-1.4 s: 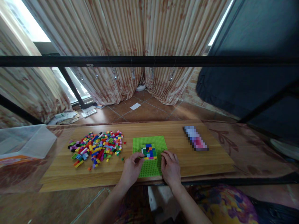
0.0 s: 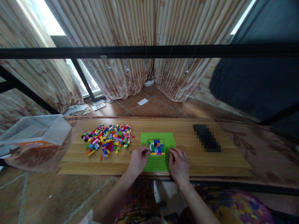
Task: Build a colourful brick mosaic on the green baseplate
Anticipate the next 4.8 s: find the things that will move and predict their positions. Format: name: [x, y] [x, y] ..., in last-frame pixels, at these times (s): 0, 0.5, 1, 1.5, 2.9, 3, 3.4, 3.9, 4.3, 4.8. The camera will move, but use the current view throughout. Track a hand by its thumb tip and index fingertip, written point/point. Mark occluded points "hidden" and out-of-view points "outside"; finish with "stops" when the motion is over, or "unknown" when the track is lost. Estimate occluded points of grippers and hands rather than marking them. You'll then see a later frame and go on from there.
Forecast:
left hand: [148, 152]/[152, 152] [149, 152]/[153, 152] [149, 152]/[152, 152] [147, 150]/[150, 150] [148, 151]/[151, 152] [148, 151]/[151, 152] [147, 151]/[151, 153] [149, 151]/[150, 152] [149, 151]/[150, 153] [137, 157]/[140, 157]

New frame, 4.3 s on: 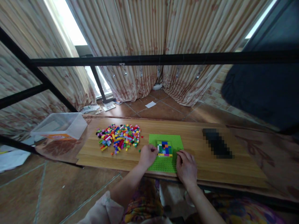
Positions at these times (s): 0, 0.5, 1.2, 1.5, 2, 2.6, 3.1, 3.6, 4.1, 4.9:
left hand: [157, 151]/[158, 153] [146, 155]/[149, 156] [104, 147]/[106, 146] [116, 145]/[118, 144] [135, 145]/[138, 144] [131, 147]/[136, 144] [133, 145]/[134, 147] [150, 152]/[154, 153] [160, 151]/[163, 153] [162, 152]/[164, 153]

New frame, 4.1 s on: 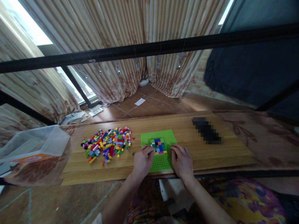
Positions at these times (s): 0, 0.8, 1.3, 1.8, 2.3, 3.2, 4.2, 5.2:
left hand: [154, 151]/[157, 152] [156, 151]/[158, 152] [156, 152]/[158, 152] [151, 151]/[154, 147] [152, 151]/[154, 146] [152, 151]/[155, 147] [129, 146]/[130, 145] [131, 145]/[133, 146]

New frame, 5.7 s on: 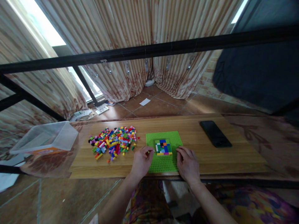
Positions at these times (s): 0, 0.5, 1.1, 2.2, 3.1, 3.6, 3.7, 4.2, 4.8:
small lime green brick: [149, 152] [155, 153] [154, 153] [155, 150] [155, 148] [155, 148] [155, 148] hidden hidden
left hand: [152, 151]/[155, 152] [158, 152]/[161, 153] [158, 152]/[161, 153] [157, 151]/[158, 150] [118, 161]/[118, 156] [118, 158]/[118, 152] [121, 157]/[121, 151] [103, 156]/[99, 151] [105, 159]/[102, 149]

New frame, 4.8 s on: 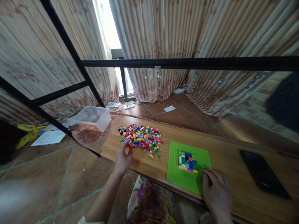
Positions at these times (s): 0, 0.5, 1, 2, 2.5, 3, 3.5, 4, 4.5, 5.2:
long yellow brick: hidden hidden [180, 179] [180, 184] [178, 184] [198, 177] [198, 161] [185, 150] stops
small orange and green brick piece: [130, 147] [169, 171] [177, 176] hidden hidden hidden hidden hidden hidden hidden
left hand: [131, 149]/[130, 140] [169, 175]/[170, 161] [180, 184]/[178, 173] [180, 184]/[179, 183] [168, 160]/[168, 160] [161, 145]/[164, 145] [161, 149]/[166, 144] [177, 151]/[181, 145] [179, 149]/[181, 145] [180, 149]/[184, 150]
right hand: [205, 176]/[203, 171] [177, 175]/[173, 167] [179, 182]/[176, 177] [180, 185]/[176, 187] [183, 181]/[180, 182] [199, 178]/[198, 176] [199, 163]/[197, 162] [189, 151]/[185, 150] [187, 152]/[183, 151] [186, 151]/[183, 150]

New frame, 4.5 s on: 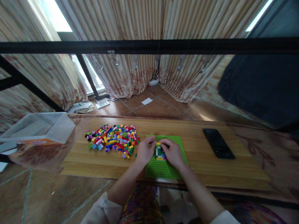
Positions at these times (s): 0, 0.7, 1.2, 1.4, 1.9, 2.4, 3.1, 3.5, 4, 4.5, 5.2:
left hand: [155, 142]/[156, 138] [156, 143]/[159, 143] [156, 143]/[159, 143] [156, 143]/[159, 143] [156, 143]/[159, 143] [133, 156]/[136, 152] [114, 152]/[116, 148] [111, 143]/[112, 141] [111, 143]/[112, 143] [113, 143]/[115, 141] [147, 153]/[149, 152]
right hand: [162, 144]/[158, 144] [161, 143]/[158, 143] [160, 143]/[158, 142] [160, 144]/[158, 142] [161, 143]/[160, 140] [192, 150]/[190, 148] [192, 157]/[189, 153] [192, 156]/[189, 153] [191, 155]/[188, 152] [191, 155]/[188, 153] [191, 153]/[188, 150]

